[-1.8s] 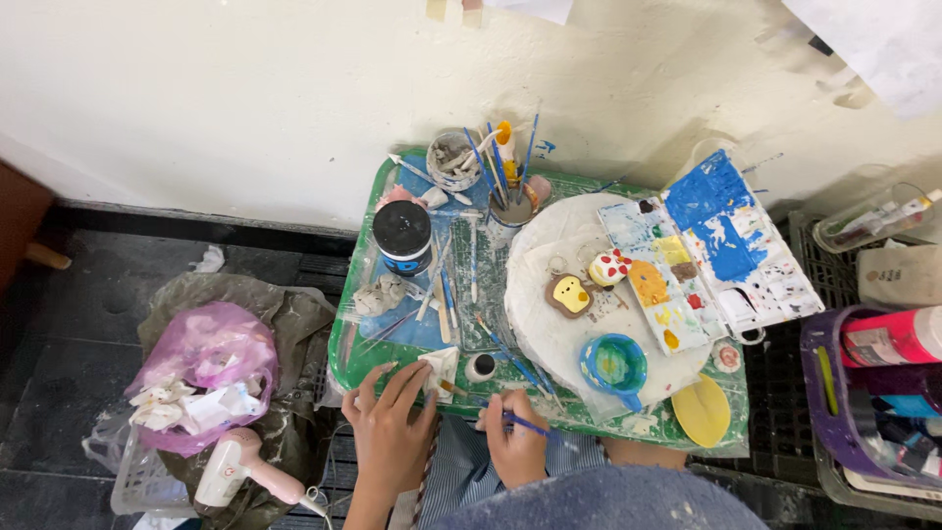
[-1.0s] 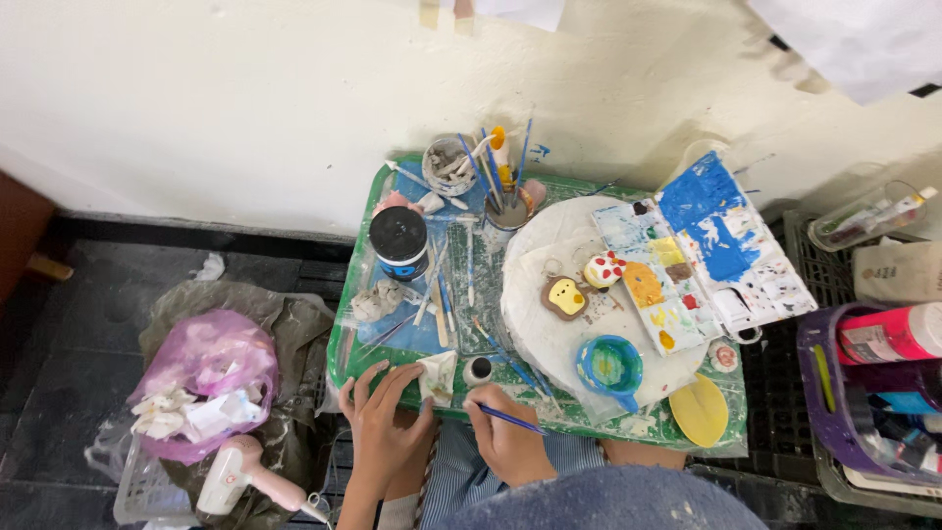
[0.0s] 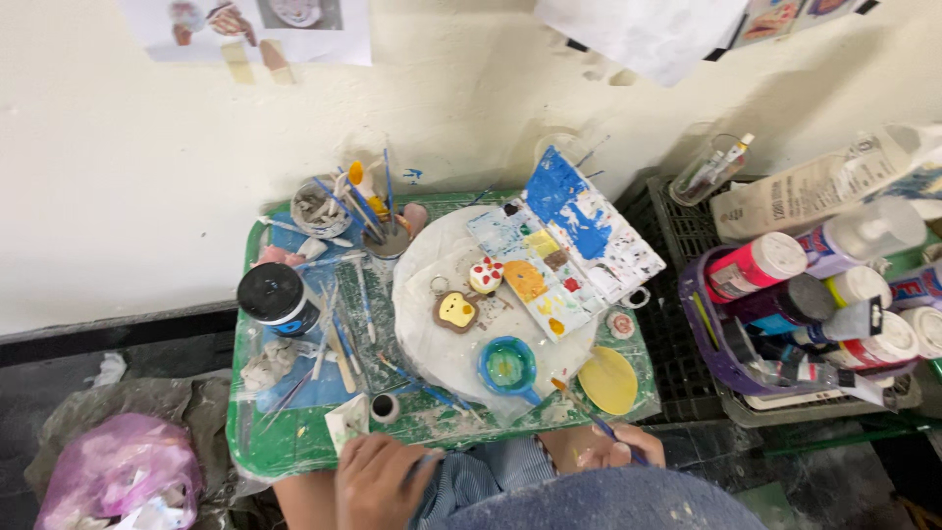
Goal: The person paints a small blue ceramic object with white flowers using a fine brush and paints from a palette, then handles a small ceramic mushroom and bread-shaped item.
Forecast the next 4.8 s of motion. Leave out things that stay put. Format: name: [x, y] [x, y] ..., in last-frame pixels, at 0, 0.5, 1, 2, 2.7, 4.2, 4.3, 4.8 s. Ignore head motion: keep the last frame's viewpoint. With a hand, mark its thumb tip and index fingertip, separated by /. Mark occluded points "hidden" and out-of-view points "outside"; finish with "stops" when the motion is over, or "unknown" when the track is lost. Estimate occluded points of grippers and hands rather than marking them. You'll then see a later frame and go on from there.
blue-handled paintbrush: [596, 421] [618, 428] [619, 412] [427, 191] [428, 191] [442, 231] stops
cream mushroom-like ceramic charm with red spots: [486, 275] [486, 275] [486, 275] [486, 275] [486, 275] [494, 260] [503, 262] [598, 354]
left hand: [435, 454]/[421, 451] [519, 425]/[500, 335] [508, 425]/[467, 350] [364, 433]/[356, 409] [338, 430]/[325, 405] [324, 425]/[316, 398] [324, 425]/[317, 397] [437, 458]/[433, 427]
right hand: [626, 444]/[617, 429] [641, 437]/[629, 425] [632, 419]/[626, 409] [413, 209]/[422, 205] [434, 194]/[443, 183] [494, 269]/[490, 241] [508, 263]/[500, 241] [600, 367]/[607, 334]

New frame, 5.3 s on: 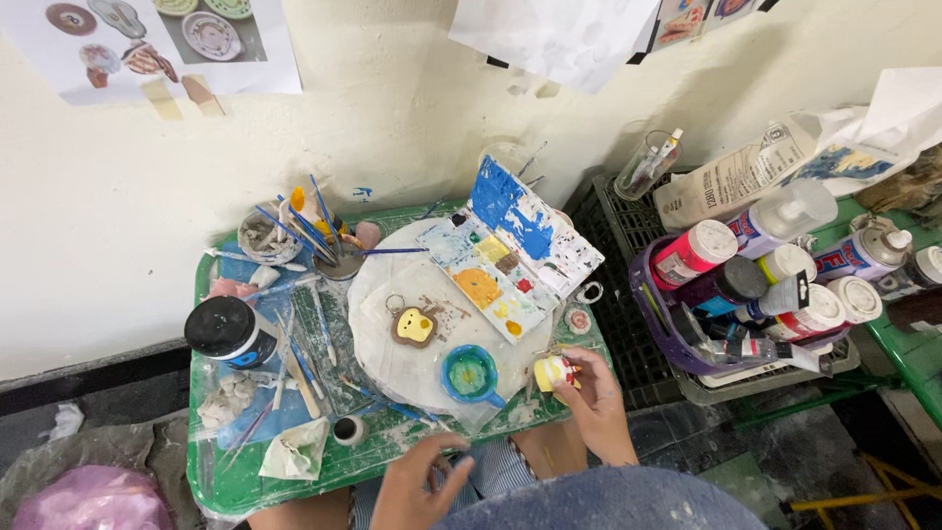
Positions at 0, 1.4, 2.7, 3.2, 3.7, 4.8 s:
cream mushroom-like ceramic charm with red spots: [555, 372] [555, 371] [593, 441] [575, 410] [514, 335] [494, 299]
white folding paint palette: [509, 250] [509, 250] [509, 250] [509, 250] [507, 248] [504, 220]
left hand: [466, 465]/[461, 438] [493, 356]/[489, 340] [569, 425]/[570, 399] [590, 412]/[581, 381] [496, 334]/[486, 298] [493, 285]/[482, 262]
right hand: [556, 384]/[565, 355] [564, 393]/[563, 346] [600, 456]/[595, 416] [569, 447]/[578, 380] [589, 253]/[577, 247] [569, 229]/[575, 207]

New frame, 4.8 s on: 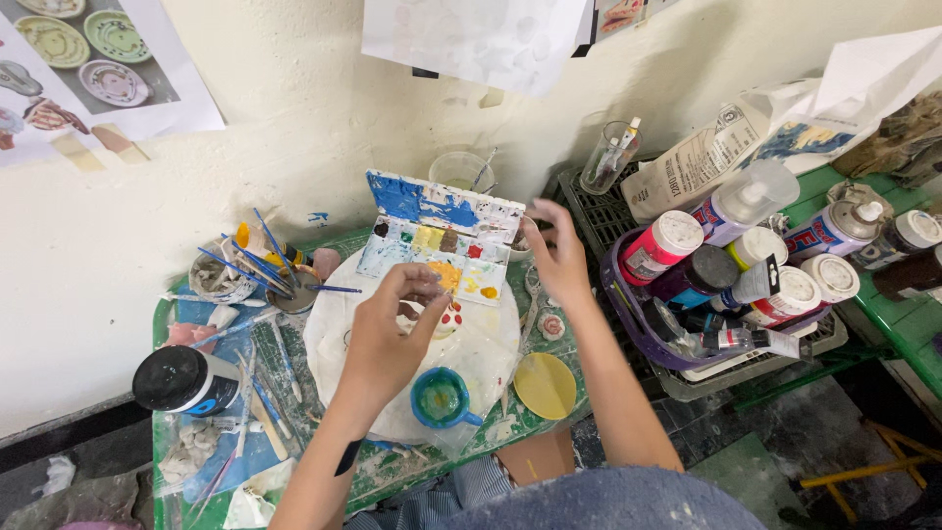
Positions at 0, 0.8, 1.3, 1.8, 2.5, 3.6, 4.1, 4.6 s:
cream mushroom-like ceramic charm with red spots: [445, 317] [456, 360] [454, 366] [436, 363] stops
white folding paint palette: [440, 236] [474, 272] [474, 272] [451, 291] [479, 274] [481, 243] [496, 238] [491, 247]
toast-shaped ceramic keychain: [362, 350] [362, 350] [362, 350] [362, 350] [362, 350] [336, 321] [352, 320] [352, 317]
left hand: [443, 302]/[429, 279] [446, 329]/[437, 314] [459, 367]/[456, 348] [440, 463]/[440, 430] [422, 481]/[415, 456] [395, 329]/[400, 305] [410, 305]/[409, 279] [416, 298]/[411, 281]
right hand: [529, 231]/[534, 208] [494, 393]/[495, 382] [490, 393]/[491, 380] [484, 351]/[504, 300] [571, 277]/[548, 275] [607, 247]/[560, 238] [619, 241]/[570, 232] [607, 250]/[576, 246]

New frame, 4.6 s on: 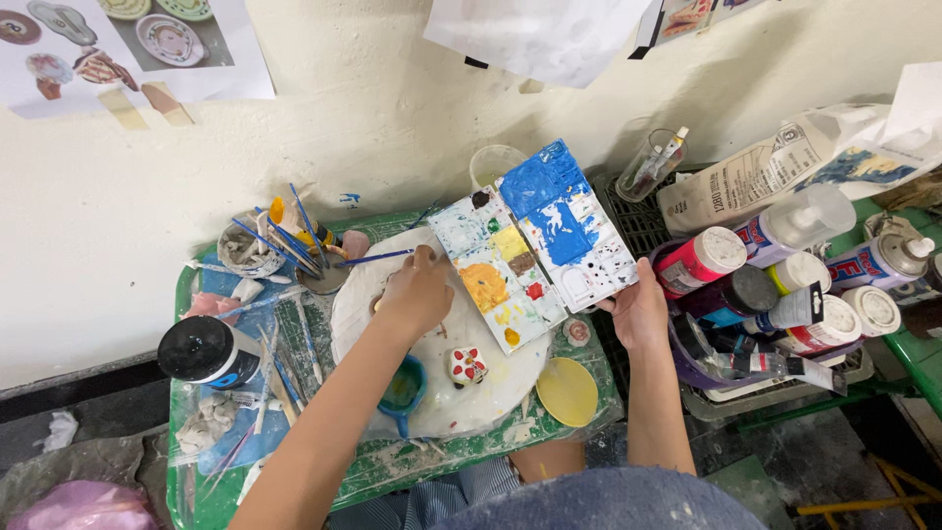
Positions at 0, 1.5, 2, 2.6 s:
blue-handled paintbrush: [374, 258] [374, 258] [353, 245] [379, 230]
white folding paint palette: [533, 247] [462, 233] stops
left hand: [445, 291]/[441, 272] [253, 498]/[243, 486] [259, 518]/[248, 499] [297, 482]/[288, 471]
right hand: [644, 260]/[612, 253] [524, 310]/[526, 289] [359, 248]/[356, 244] [378, 225]/[380, 233]

